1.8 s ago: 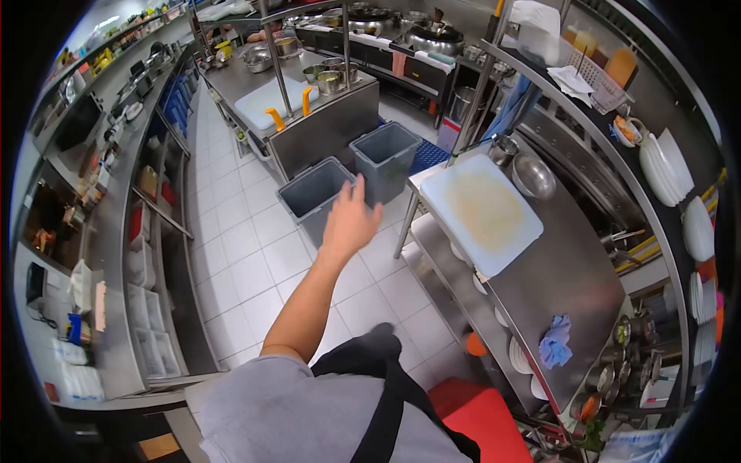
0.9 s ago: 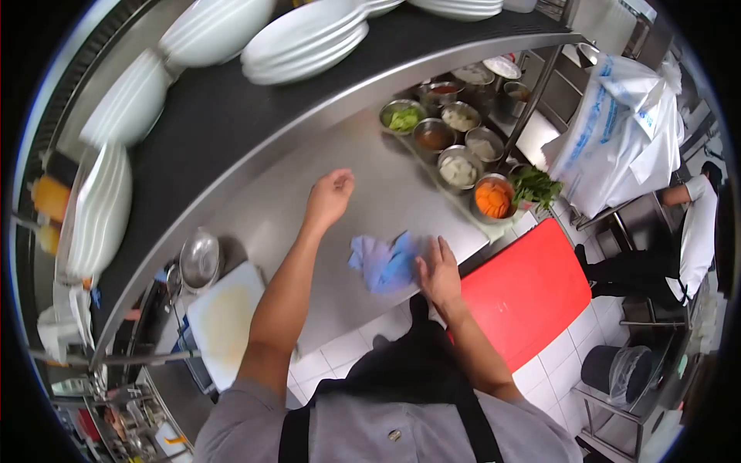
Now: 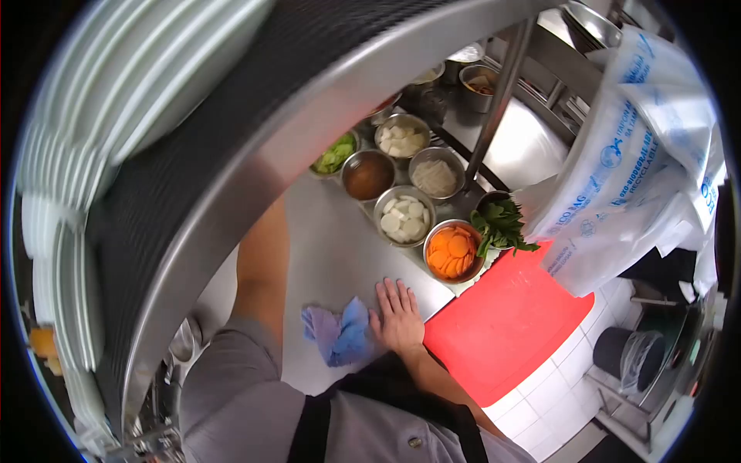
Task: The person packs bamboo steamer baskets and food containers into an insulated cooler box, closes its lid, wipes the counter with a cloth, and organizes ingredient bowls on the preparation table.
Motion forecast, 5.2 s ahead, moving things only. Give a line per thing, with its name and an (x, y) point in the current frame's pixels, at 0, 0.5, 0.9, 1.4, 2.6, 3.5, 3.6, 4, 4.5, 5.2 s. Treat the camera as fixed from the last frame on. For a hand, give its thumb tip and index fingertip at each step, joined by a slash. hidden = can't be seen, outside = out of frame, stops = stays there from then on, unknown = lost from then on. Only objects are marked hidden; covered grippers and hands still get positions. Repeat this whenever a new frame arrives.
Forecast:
steel bowl of julienned carrots: hidden (303, 304) (308, 325) (293, 326) (292, 328) (338, 265) stops
left hand: (277, 117)/(276, 115) (290, 324)/(292, 326) (289, 352)/(287, 360) (276, 355)/(276, 361) (272, 360)/(272, 365) (314, 288)/(314, 292) (305, 286)/(305, 293) (305, 106)/(310, 110) (351, 93)/(345, 80) (332, 87)/(329, 86)
right hand: (374, 313)/(381, 285) (319, 328)/(317, 288) (309, 345)/(295, 311) (276, 346)/(265, 314) (287, 348)/(273, 318) (383, 301)/(389, 297) (380, 301)/(388, 295) (381, 296)/(390, 291) (379, 292)/(389, 289) (379, 287)/(388, 287)

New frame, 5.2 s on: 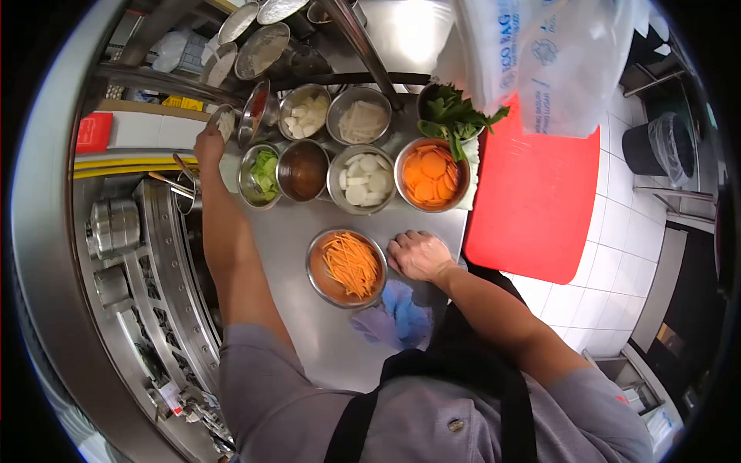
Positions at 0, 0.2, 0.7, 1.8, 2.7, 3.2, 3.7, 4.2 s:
steel bowl of julienned carrots: (346, 267) (346, 267) (359, 275) (287, 170) stops
handful of white food strips: (362, 120) (362, 120) (362, 120) (362, 120) (354, 122) (350, 115) (345, 117) (511, 374)
left hand: (217, 127)/(216, 128) (220, 166)/(221, 164) (330, 266)/(327, 258) (363, 262)/(362, 271) (375, 265)/(372, 271) (375, 266)/(371, 270) (366, 258)/(373, 257) (413, 359)/(511, 321)
right hand: (392, 257)/(400, 250) (391, 259)/(399, 251) (397, 259)/(398, 250) (366, 166)/(364, 158) (361, 128)/(350, 127) (347, 123)/(337, 116) (346, 114)/(339, 107) (520, 387)/(482, 377)

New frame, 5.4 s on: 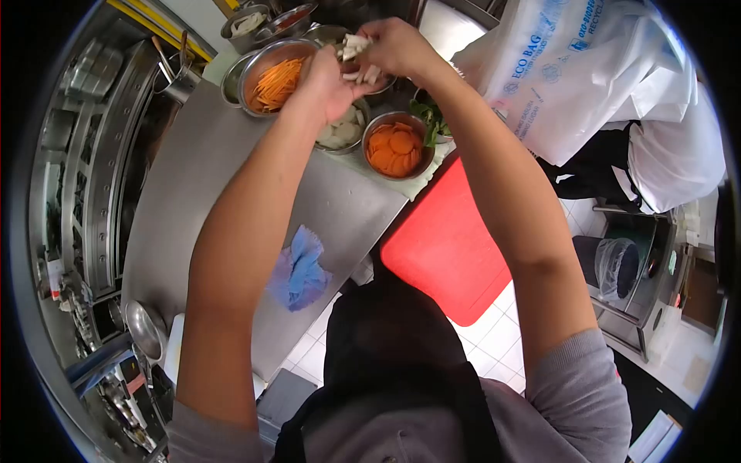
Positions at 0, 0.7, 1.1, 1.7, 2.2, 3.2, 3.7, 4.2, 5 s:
blue cleaning cloth: (299, 271) (289, 264) (377, 202) (261, 301) (257, 296) stops
handful of white food strips: (357, 56) (366, 75) stops
left hand: (344, 43)/(371, 44) (313, 278)/(297, 256) (368, 236)/(385, 219) (277, 364)/(265, 346) outside unknown
right hand: (357, 59)/(360, 50) (407, 117)/(407, 110) (405, 263)/(408, 252) (370, 392)/(373, 375) (564, 404)/(595, 392) unknown

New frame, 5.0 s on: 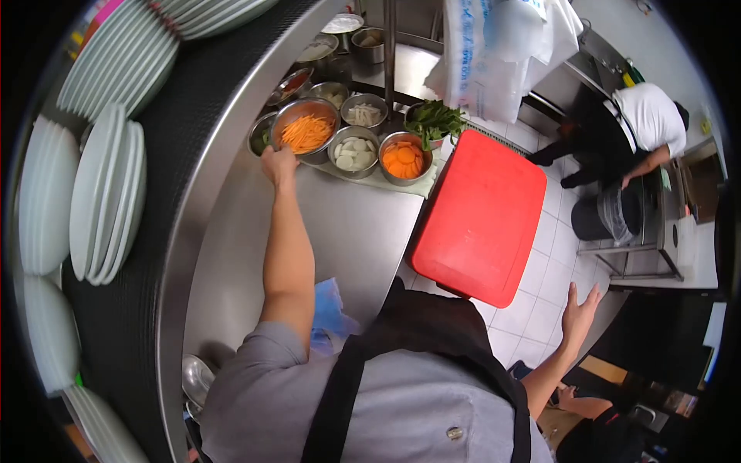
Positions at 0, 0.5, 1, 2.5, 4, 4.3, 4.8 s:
blue cleaning cloth: (329, 316) (329, 316) (329, 316) (329, 316) (490, 290) (265, 315) (289, 318)
steel bowl of julienned carrots: (306, 127) (275, 104) (252, 86) stops
left hand: (285, 142)/(285, 149) (227, 96)/(230, 97) (245, 119)/(251, 119) (477, 208)/(475, 191) (492, 309)/(493, 299) (297, 325)/(283, 320) (301, 305)/(292, 305)
right hand: (574, 285)/(599, 284) (569, 308)/(593, 304) (557, 324)/(580, 322) (586, 358)/(602, 360) (513, 298)/(493, 295) (483, 282)/(466, 279) (500, 220)/(485, 221)

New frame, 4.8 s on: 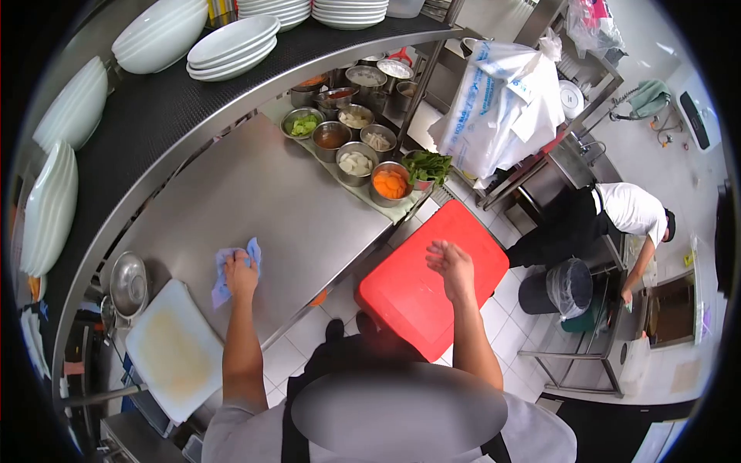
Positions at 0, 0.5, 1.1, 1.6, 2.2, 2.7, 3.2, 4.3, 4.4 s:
blue cleaning cloth: (236, 271) (264, 282) stops
small steel container of cooked meat: (405, 94) (405, 94) (405, 94) (408, 97) (418, 105) (366, 85) (340, 219) (327, 240) (324, 240)
orange slice: hidden hidden hidden (398, 99) (414, 105) (358, 85) (323, 218) (348, 238) (369, 225)
left hand: (254, 260)/(247, 257) (287, 275)/(274, 267) (391, 102)/(391, 105) (407, 98)/(405, 102) (411, 106)/(410, 102) (362, 99)/(361, 84) (327, 234)/(321, 213) (310, 257)/(297, 228) (307, 253)/(295, 226)
right hand: (445, 242)/(433, 242) (406, 253)/(396, 255) (392, 253)/(395, 250) (424, 304)/(430, 306) (431, 307)/(436, 309) (425, 311)/(429, 309) (409, 277)/(407, 270) (340, 246)/(343, 219) (353, 234)/(366, 209)

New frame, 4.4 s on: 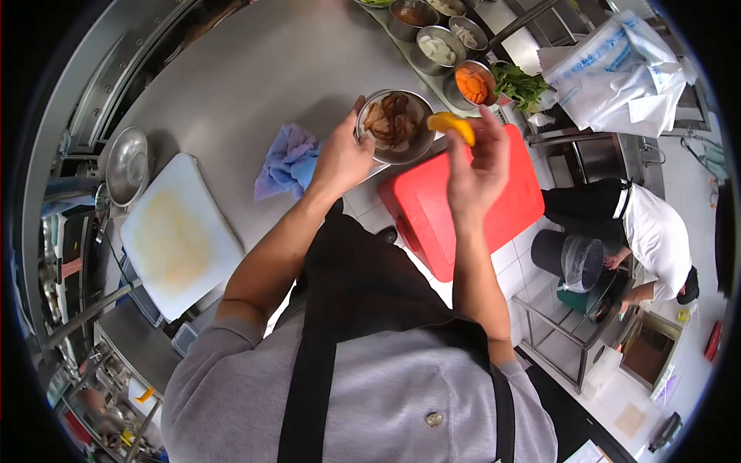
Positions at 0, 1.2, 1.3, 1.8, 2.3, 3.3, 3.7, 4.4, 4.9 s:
blue cleaning cloth: (288, 162) (288, 162) (288, 162) (288, 162) (288, 162) hidden hidden (291, 186) (298, 264)
small steel container of cooked meat: (395, 127) (422, 148) (426, 150) (440, 157) (466, 169) (534, 14) (533, 12) hidden hidden
orange slice: (452, 125) hidden hidden hidden (466, 241) (524, 74) (534, 16) hidden hidden
left hand: (368, 137)/(358, 100) (389, 162)/(397, 117) (393, 163)/(402, 118) (415, 163)/(415, 125) (446, 172)/(452, 153) (520, 4)/(517, 1) (506, 4)/(503, 5) (318, 192)/(299, 176) (287, 307)/(265, 276)
right hand: (451, 133)/(477, 109) (407, 161)/(416, 138) (410, 161)/(420, 139) (488, 178)/(488, 162) (488, 240)/(484, 231) (535, 247)/(542, 245) (519, 242)/(530, 237) (430, 239)/(430, 216) (313, 289)/(301, 273)

